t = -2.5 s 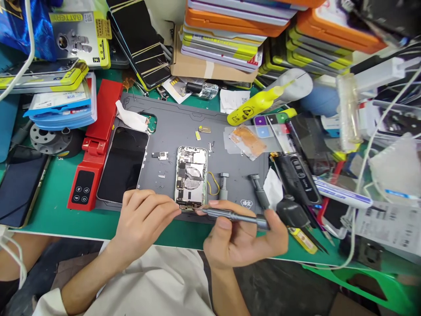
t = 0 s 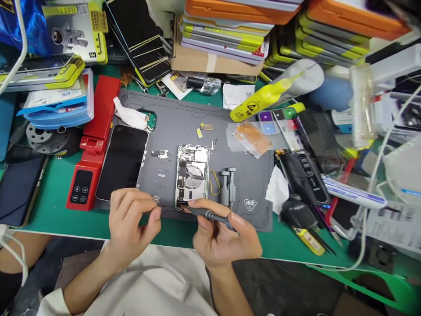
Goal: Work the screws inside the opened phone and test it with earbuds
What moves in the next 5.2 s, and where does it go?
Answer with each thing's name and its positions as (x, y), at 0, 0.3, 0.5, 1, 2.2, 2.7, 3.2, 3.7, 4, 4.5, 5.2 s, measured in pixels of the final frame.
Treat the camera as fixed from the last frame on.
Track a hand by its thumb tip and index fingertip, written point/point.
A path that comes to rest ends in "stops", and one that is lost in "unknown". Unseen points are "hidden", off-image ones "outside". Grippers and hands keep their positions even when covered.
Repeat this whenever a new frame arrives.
dark grey precision screwdriver: (214, 217) (210, 218) (209, 219) (204, 226) (203, 212) (191, 204) (192, 212) (169, 208) (171, 220) (212, 232) (276, 198)
left hand: (154, 204)/(155, 213) (155, 204)/(156, 213) (153, 207)/(154, 214) (154, 206)/(155, 213) (141, 214)/(142, 220) (134, 211)/(132, 216) (135, 212)/(131, 217) (137, 204)/(138, 206) (142, 202)/(145, 201) (163, 208)/(166, 205) (131, 215)/(139, 210)
right hand: (199, 214)/(224, 215) (198, 217)/(224, 219) (199, 218)/(225, 218) (195, 230)/(214, 237) (191, 206)/(187, 202) (184, 202)/(179, 203) (192, 209)/(181, 204) (177, 207)/(163, 202) (179, 216)/(165, 212) (213, 226)/(198, 213) (272, 195)/(278, 177)

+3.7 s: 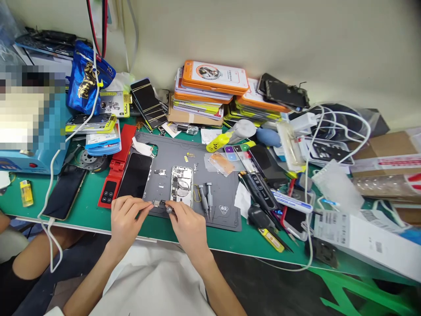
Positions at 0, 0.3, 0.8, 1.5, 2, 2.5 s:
dark grey precision screwdriver: (170, 210) (171, 218) (200, 227) (242, 204) (245, 209) hidden
left hand: (149, 204)/(150, 205) (152, 202)/(154, 202) (166, 209)/(168, 206) (146, 208)/(151, 206) (123, 226)/(126, 216) (136, 191)/(133, 169)
right hand: (175, 209)/(166, 205) (177, 216)/(167, 213) (200, 222)/(190, 214) (239, 201)/(243, 190) (235, 233)/(242, 219) (230, 223)/(240, 215)

